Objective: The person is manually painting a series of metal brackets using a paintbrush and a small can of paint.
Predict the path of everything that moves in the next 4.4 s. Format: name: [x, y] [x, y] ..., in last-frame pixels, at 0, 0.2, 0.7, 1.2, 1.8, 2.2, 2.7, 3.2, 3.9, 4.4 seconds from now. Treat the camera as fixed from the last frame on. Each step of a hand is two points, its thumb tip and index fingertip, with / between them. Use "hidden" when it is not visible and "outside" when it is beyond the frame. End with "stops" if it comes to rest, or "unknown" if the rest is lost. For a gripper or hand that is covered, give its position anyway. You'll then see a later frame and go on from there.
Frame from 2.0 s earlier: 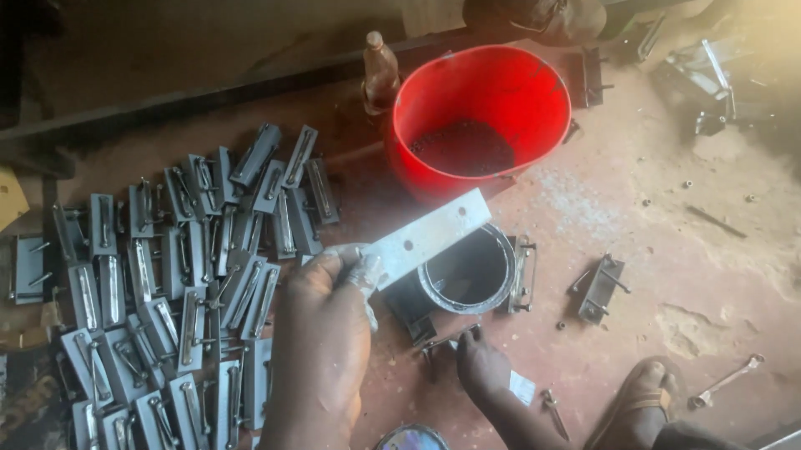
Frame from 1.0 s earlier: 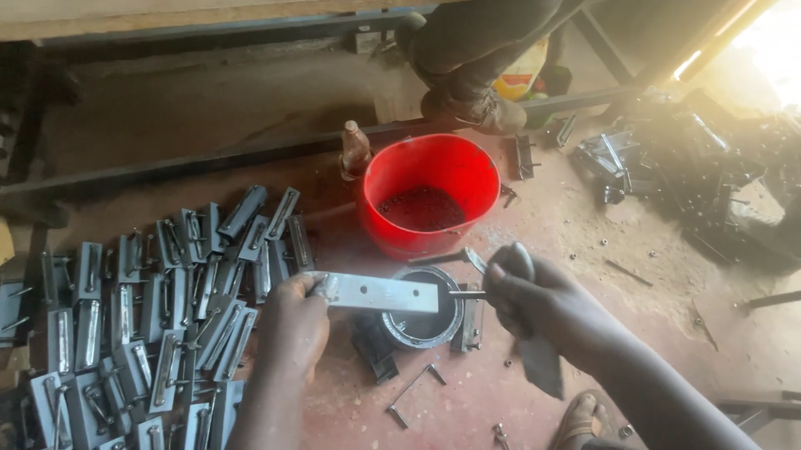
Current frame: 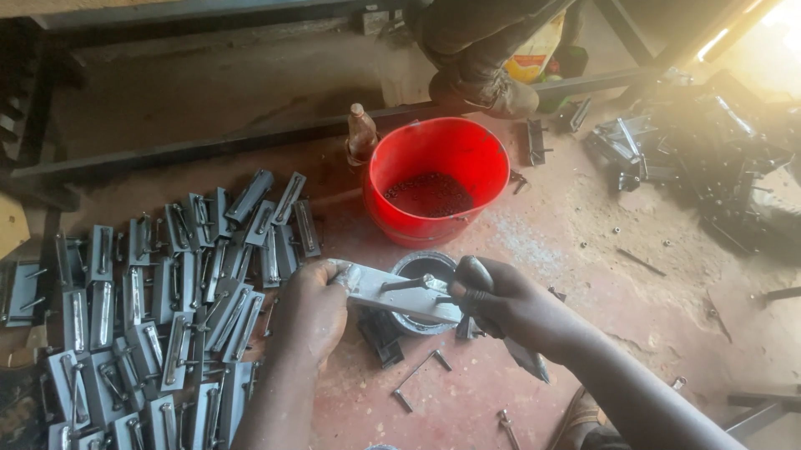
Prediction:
grey angle bracket with holes: [390, 291] [399, 291] [449, 341] [436, 293] [415, 289] [378, 342] [374, 387] [362, 379] [373, 365] [356, 324]
paintbrush: [507, 331] [507, 325] [485, 308] [466, 294] [459, 366] [500, 321] [428, 319] [413, 342] [427, 328] [462, 275]
U-shaped double bolt: [432, 289] [423, 297] [457, 353] hidden hidden hidden hidden hidden hidden hidden
left hand: [349, 279]/[359, 269] [363, 281]/[372, 273] [421, 317]/[451, 311] [343, 261]/[360, 244] [427, 282]/[439, 305] [383, 323]/[364, 353] [395, 348]/[365, 379] [390, 362]/[364, 369] [393, 340]/[337, 342] [374, 318]/[297, 322]
right hand: [456, 292]/[454, 302] [447, 297]/[444, 292] [452, 301]/[430, 286] [443, 296]/[468, 323] [423, 316]/[418, 315] [449, 295]/[454, 320] [446, 288]/[437, 310] [428, 315]/[429, 331] [435, 291]/[434, 307] [477, 245]/[471, 263]

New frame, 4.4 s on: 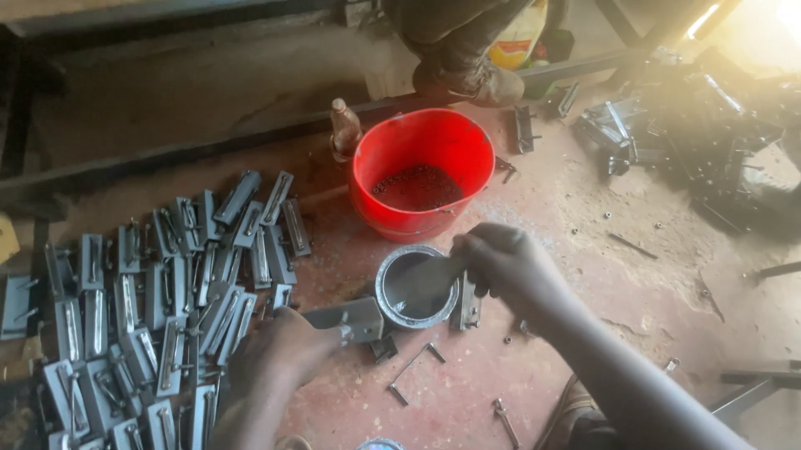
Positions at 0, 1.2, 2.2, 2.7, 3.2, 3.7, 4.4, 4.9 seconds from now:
grey angle bracket with holes: [340, 323] [285, 234] [318, 330] [339, 315] [348, 313] [333, 283] [376, 284] [364, 289]
paintbrush: [441, 271] [408, 277] [432, 314] [468, 378] [489, 376] [528, 373] [454, 289] [438, 300]
U-shaped double bolt: [414, 368] [414, 368] [414, 368] [415, 355] [404, 378] [464, 336] [414, 265] [391, 280]
left hand: [357, 316]/[282, 323] [333, 272]/[244, 225] [336, 306]/[298, 341] [342, 298]/[333, 364] [338, 285]/[339, 314] [309, 256]/[353, 312] [338, 255]/[389, 316] [327, 250]/[387, 309]
right hand: [454, 240]/[449, 258] [445, 256]/[441, 260] [439, 318]/[440, 336] [410, 369]/[419, 364] [428, 392]/[417, 378] [461, 314]/[465, 329] [426, 296]/[438, 307] [407, 311]/[414, 317]

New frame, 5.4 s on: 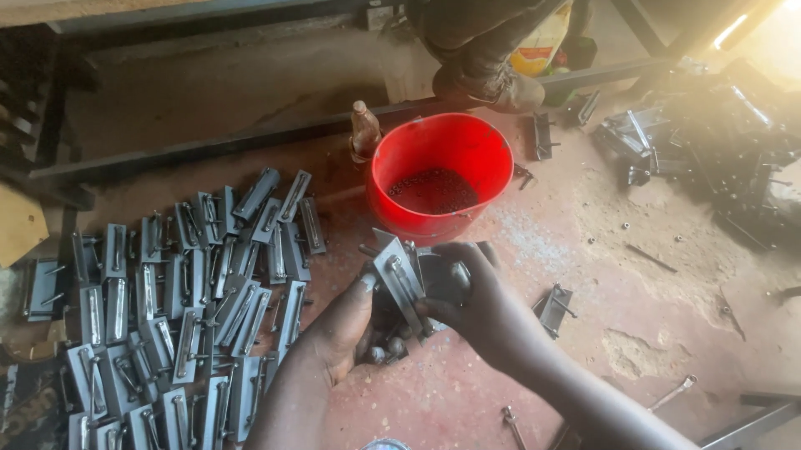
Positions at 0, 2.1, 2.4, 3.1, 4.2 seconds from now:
paintbrush: [459, 278] hidden hidden [456, 406] [465, 383]
steel angle bracket with holes: [388, 337] [388, 337] [388, 337] [388, 337] [396, 282]
right hand: [418, 310]/[436, 262] [481, 365]/[470, 360] [445, 418]/[447, 406] [394, 371]/[411, 354] [418, 341]/[429, 354]

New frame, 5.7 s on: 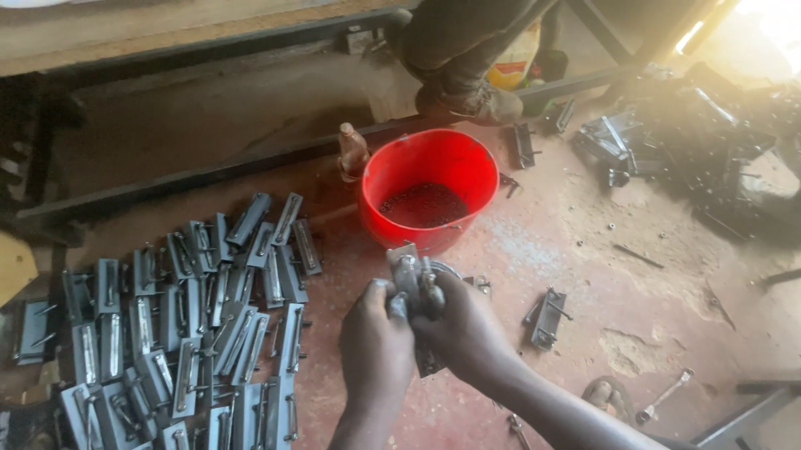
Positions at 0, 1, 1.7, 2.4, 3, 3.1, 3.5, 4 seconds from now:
paintbrush: [433, 294] [420, 364] [483, 337] [494, 323] [451, 290] [432, 294] [413, 304] [431, 321]
steel angle bracket with holes: [412, 306] [315, 286] [412, 327] [434, 264] [357, 287] [351, 287] [348, 286] [369, 270]
dark U-shaped double bolt: [425, 278] hidden [384, 418] stops
dark U-shaped double bolt: [407, 281] hidden [462, 427] [462, 427] [462, 427] [462, 427] [462, 427] hidden
left hand: [397, 302]/[402, 298] [301, 279]/[292, 270] [404, 290]/[418, 299] [383, 300]/[389, 270] [315, 297]/[323, 282] [314, 294]/[325, 279] [303, 281]/[315, 278] [325, 272]/[340, 269]
right hand: [415, 322]/[421, 309] [405, 378]/[414, 379] [436, 277]/[441, 279] [479, 248]/[473, 246] [457, 272]/[455, 284] [445, 289]/[441, 292] [411, 316]/[405, 306] [426, 328]/[416, 328]

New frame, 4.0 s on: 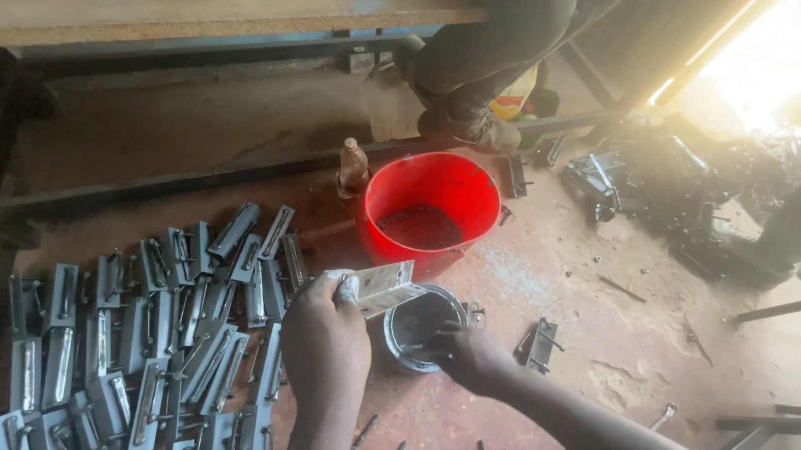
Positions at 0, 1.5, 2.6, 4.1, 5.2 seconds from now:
paintbrush: [436, 346] [454, 264] [493, 244] [470, 284] [510, 272]
steel angle bracket with holes: [376, 289] [428, 297] [413, 288] [423, 287] [415, 282]
left hand: [342, 288]/[356, 286] [364, 274]/[378, 281] [355, 279]/[369, 288] [395, 292]/[396, 288] [358, 285]/[356, 273]
right hand: [430, 354]/[418, 353] [499, 241]/[478, 251] [535, 224]/[519, 230] [504, 241]/[494, 255] [547, 230]/[540, 247]

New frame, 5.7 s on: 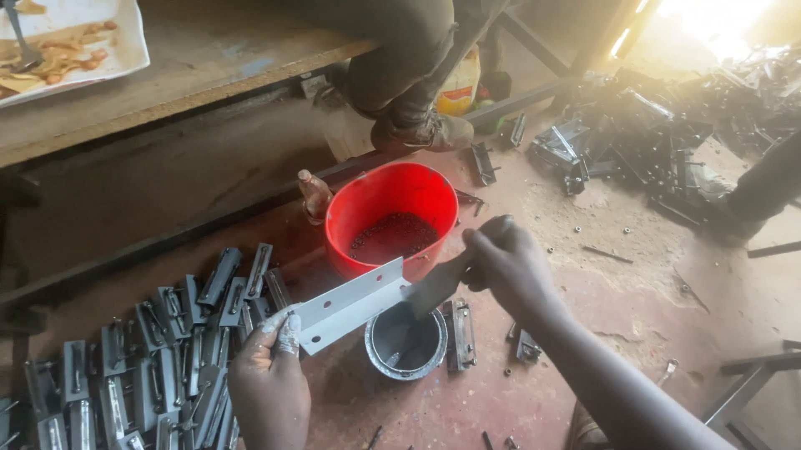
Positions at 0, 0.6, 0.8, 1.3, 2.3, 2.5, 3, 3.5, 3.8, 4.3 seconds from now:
paintbrush: [447, 278] [466, 237] [395, 266] [389, 272] [450, 231] [451, 226] [450, 222] [426, 286] [396, 287] [439, 261]
steel angle bracket with holes: [347, 307] [338, 306] [349, 306] [355, 313] [379, 312] [414, 325] [374, 321] [352, 305] [364, 316] [336, 306]
left hand: [289, 327]/[290, 312] [277, 325]/[275, 317] [286, 321]/[290, 318] [296, 337]/[309, 324] [349, 351]/[360, 320] [360, 371]/[379, 332] [332, 336]/[334, 325] [305, 326]/[302, 315] [330, 329]/[330, 324] [291, 323]/[282, 321]
right hand: [463, 233]/[461, 257] [492, 206]/[489, 216] [433, 232]/[428, 235] [425, 240]/[417, 247] [487, 200]/[476, 214] [493, 197]/[477, 219] [492, 204]/[478, 219] [452, 250]/[452, 265] [404, 268]/[402, 268] [458, 234]/[451, 250]

